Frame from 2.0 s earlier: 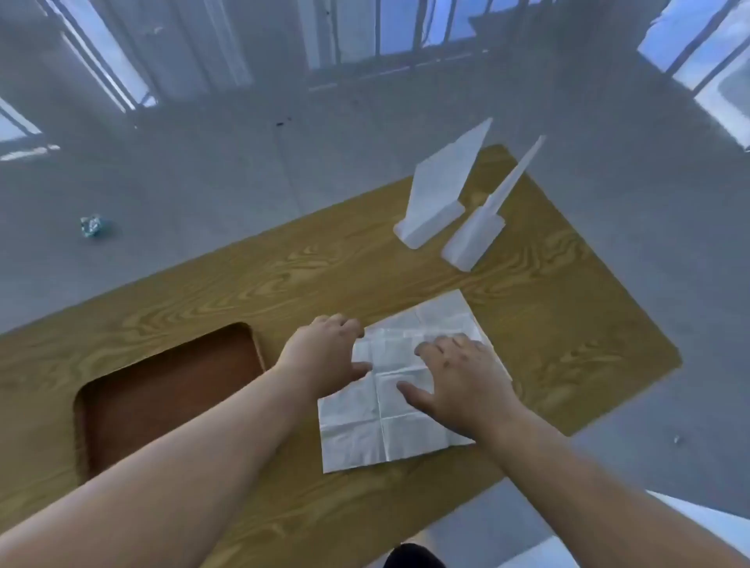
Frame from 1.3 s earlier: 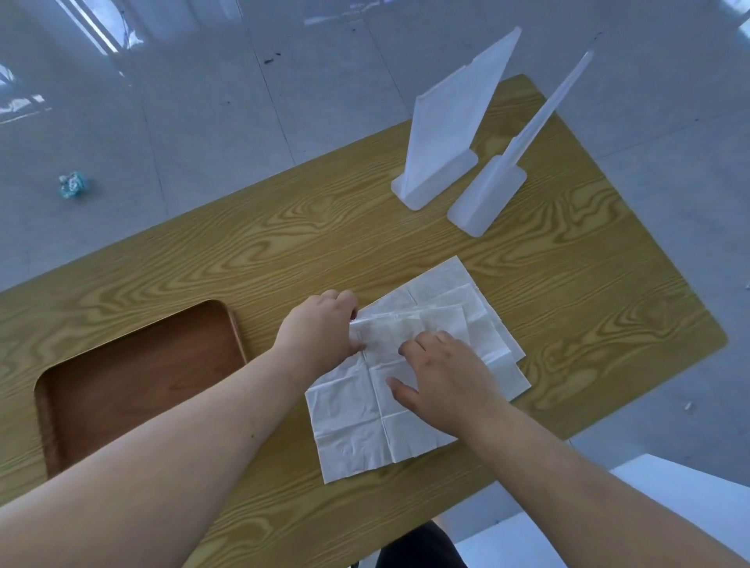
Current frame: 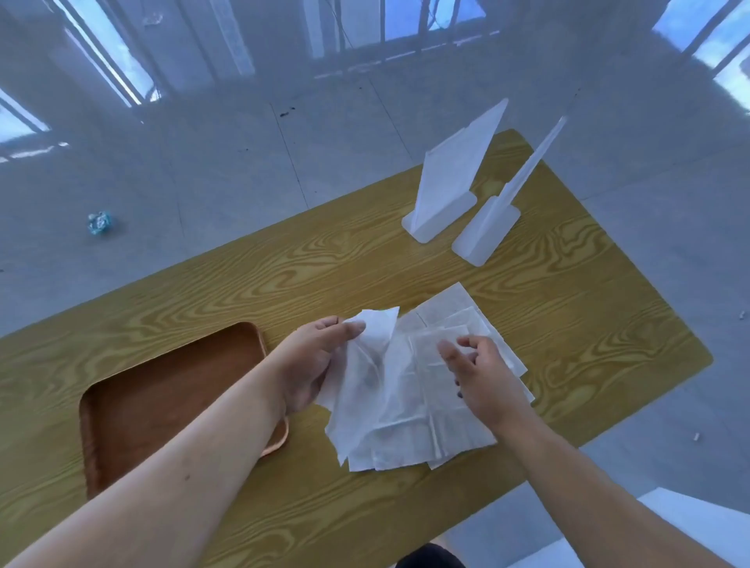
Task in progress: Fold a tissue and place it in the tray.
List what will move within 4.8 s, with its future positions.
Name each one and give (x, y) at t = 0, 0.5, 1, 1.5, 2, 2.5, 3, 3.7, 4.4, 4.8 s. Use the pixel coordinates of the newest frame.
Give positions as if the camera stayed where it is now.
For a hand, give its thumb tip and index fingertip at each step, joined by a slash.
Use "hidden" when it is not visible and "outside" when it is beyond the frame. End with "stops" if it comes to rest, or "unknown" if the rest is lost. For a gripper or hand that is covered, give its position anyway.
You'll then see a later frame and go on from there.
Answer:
white paper tissue: (366, 377) (201, 373) (146, 364) (81, 376) (62, 365) (94, 404) (116, 397) (110, 371) (170, 412) (184, 404)
left hand: (366, 330)/(362, 337) (155, 307)/(221, 321) (65, 381)/(86, 376) outside/(21, 374) outside (20, 383)/(55, 393) (92, 407)/(85, 397) (65, 374)/(94, 372) (143, 420)/(127, 407) (168, 444)/(175, 415)
right hand: (442, 338)/(455, 337) (258, 341)/(241, 365) (218, 315)/(194, 313) (201, 333)/(143, 339) (122, 380)/(122, 329) (75, 397)/(105, 352) (126, 374)/(105, 361) (112, 361)/(91, 364) (189, 402)/(186, 378) (202, 434)/(188, 409)

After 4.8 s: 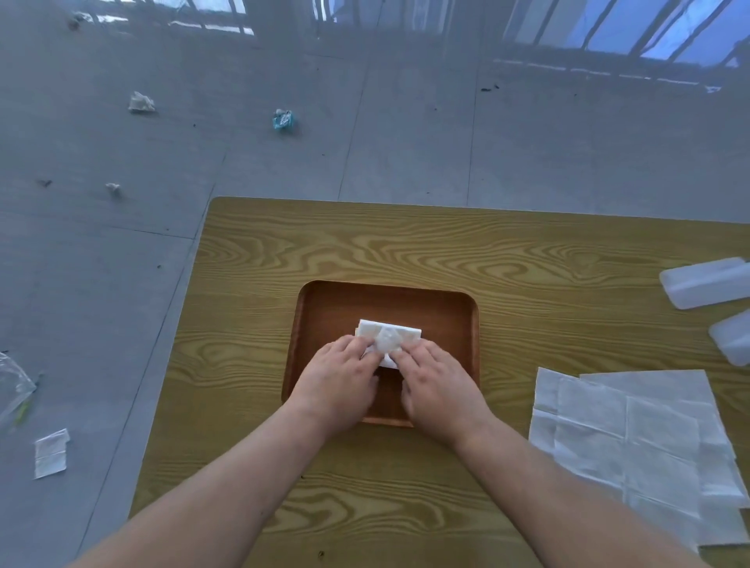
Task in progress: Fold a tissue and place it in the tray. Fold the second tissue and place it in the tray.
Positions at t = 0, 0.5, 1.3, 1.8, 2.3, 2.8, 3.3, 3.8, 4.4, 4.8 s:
white paper tissue: (626, 451) (626, 451) (626, 451) (626, 451) (626, 451) (626, 451) (626, 451) (615, 464) (698, 420) (524, 333)
left hand: (376, 373)/(381, 347) (481, 385)/(472, 361) (644, 418)/(625, 393) (650, 418)/(635, 393) (649, 417)/(642, 389) (648, 417)/(632, 391) (645, 418)/(633, 394) (644, 420)/(635, 416) (738, 382)/(715, 375) (518, 298)/(520, 288)
right hand: (407, 381)/(394, 349) (524, 425)/(512, 386) (665, 496)/(665, 455) (668, 498)/(665, 455) (670, 500)/(668, 456) (668, 505)/(668, 460) (660, 506)/(665, 461) (643, 511)/(651, 474) outside/(701, 436) (594, 332)/(549, 323)

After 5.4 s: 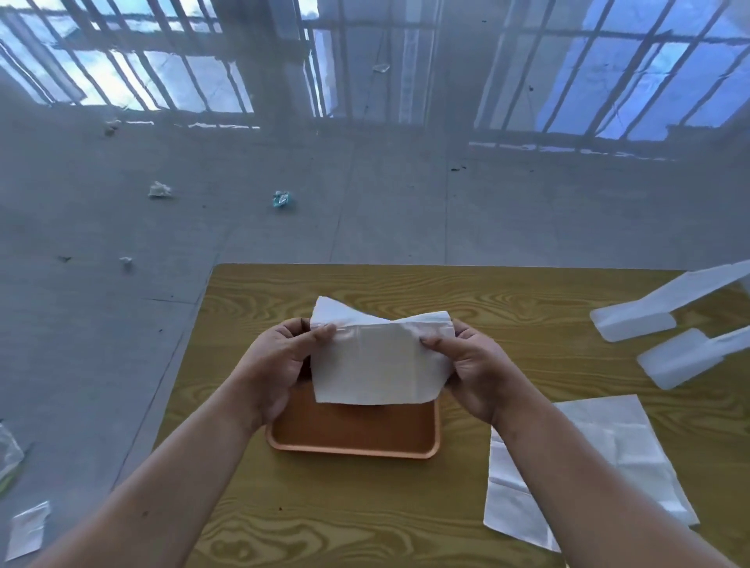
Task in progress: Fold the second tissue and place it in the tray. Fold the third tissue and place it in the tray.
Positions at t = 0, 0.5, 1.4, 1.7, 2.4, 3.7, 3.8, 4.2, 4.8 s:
white paper tissue: (381, 354) (401, 339) (399, 345) (393, 338) (394, 330) (362, 379) stops
left hand: (340, 330)/(335, 334) (350, 328)/(348, 318) (389, 340)/(371, 310) (387, 322)/(379, 295) (385, 315)/(380, 318) (346, 388)/(346, 363) (352, 402)/(353, 380) (415, 388)/(410, 370) (575, 445)/(558, 406)
right hand: (416, 341)/(414, 326) (449, 336)/(443, 311) (415, 347)/(405, 332) (410, 334)/(409, 309) (414, 316)/(411, 314) (383, 392)/(378, 364) (380, 406)/(371, 384) (450, 420)/(444, 390) (601, 516)/(596, 477)

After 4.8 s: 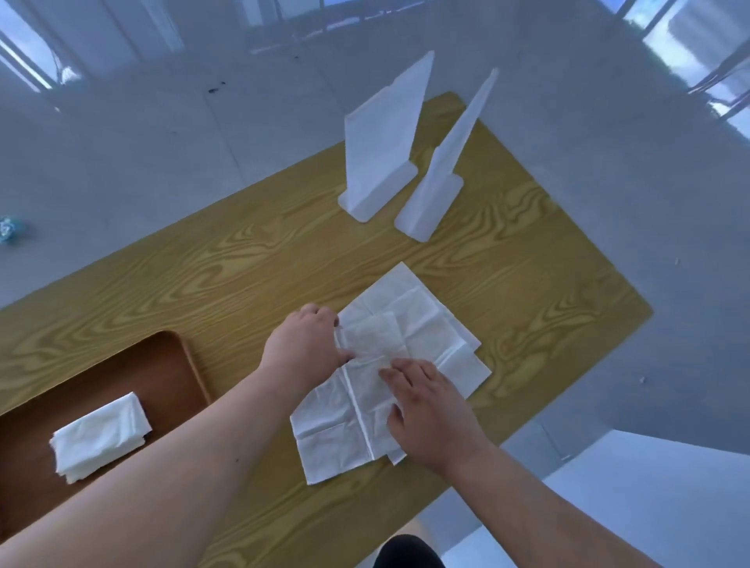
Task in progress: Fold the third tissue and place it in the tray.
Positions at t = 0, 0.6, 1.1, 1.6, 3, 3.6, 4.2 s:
white paper tissue: (357, 396) (357, 396) (358, 388) (260, 345) (75, 398) (8, 406) (13, 412)
left hand: (356, 351)/(334, 320) (348, 345)/(330, 339) (354, 343)/(341, 340) (223, 299)/(259, 309) outside outside (0, 426)/outside
right hand: (394, 405)/(386, 368) (393, 399)/(383, 365) (393, 395)/(383, 360) (359, 303)/(344, 320) (102, 352)/(69, 377) (18, 414)/(61, 358) (40, 400)/(7, 413)

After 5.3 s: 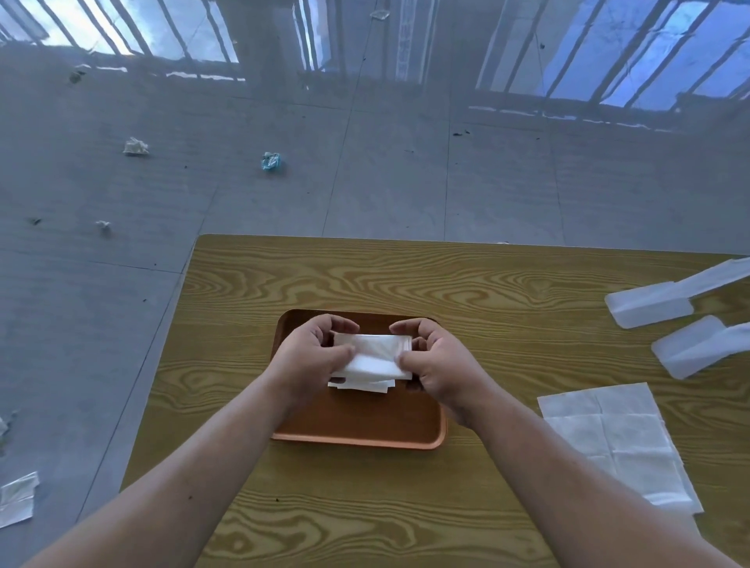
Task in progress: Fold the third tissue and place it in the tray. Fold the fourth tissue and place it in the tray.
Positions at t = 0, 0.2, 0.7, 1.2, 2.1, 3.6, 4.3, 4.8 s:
white paper tissue: (373, 356) (360, 365) (367, 364) (382, 380) stops
white paper tissue: (621, 463) (621, 463) (621, 463) (621, 463) (662, 485) (452, 373) (488, 336) (476, 347)
left hand: (354, 347)/(358, 334) (342, 361)/(339, 333) (356, 389)/(355, 366) (546, 408)/(536, 397) (665, 447)/(648, 448) (415, 316)/(417, 292) (485, 311)/(475, 329) (480, 353)/(469, 304)
right hand: (400, 362)/(391, 335) (385, 372)/(385, 342) (385, 400)/(374, 366) (599, 471)/(596, 435) (692, 507)/(694, 486) (495, 387)/(494, 397) (525, 343)/(515, 343) (504, 348)/(521, 309)

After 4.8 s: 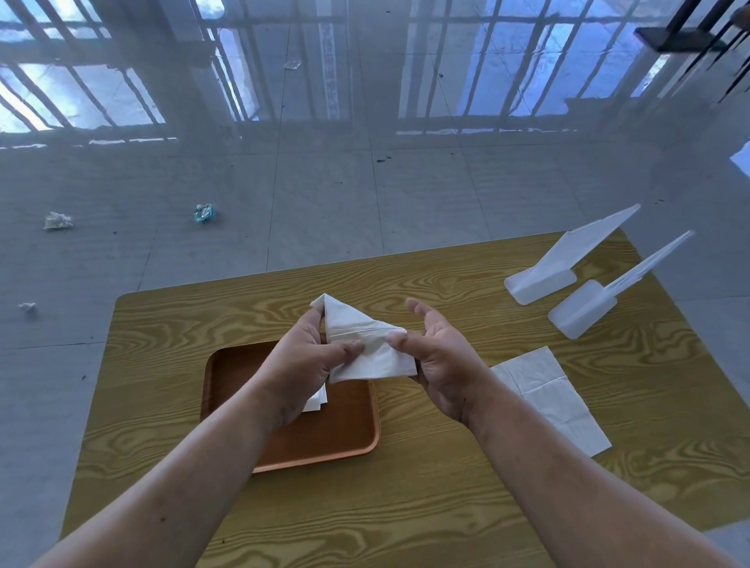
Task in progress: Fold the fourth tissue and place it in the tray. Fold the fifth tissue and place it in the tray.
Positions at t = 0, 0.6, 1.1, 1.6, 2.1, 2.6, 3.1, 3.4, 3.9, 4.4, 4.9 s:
white paper tissue: (366, 344) (366, 357) (349, 359) (300, 365) (285, 388) (298, 386) stops
white paper tissue: (547, 402) (547, 402) (547, 402) (547, 402) (547, 402) (547, 402) (547, 402) (547, 402) (544, 422) (515, 412) (511, 414)
left hand: (365, 348)/(355, 309) (351, 358)/(350, 339) (345, 351)/(344, 341) (278, 364)/(293, 356) (270, 387)/(265, 371) (287, 408)/(295, 385) (445, 375)/(436, 359) (519, 394)/(530, 372) (525, 394)/(523, 386) (490, 390)/(459, 365) (480, 397)/(466, 390)
right hand: (385, 340)/(403, 304) (386, 353)/(381, 328) (378, 339)/(375, 335) (329, 359)/(311, 351) (309, 390)/(302, 367) (319, 409)/(310, 389) (490, 410)/(487, 382) (555, 443)/(564, 420) (581, 447)/(575, 440) (554, 435)/(574, 429) (553, 437)/(552, 434)

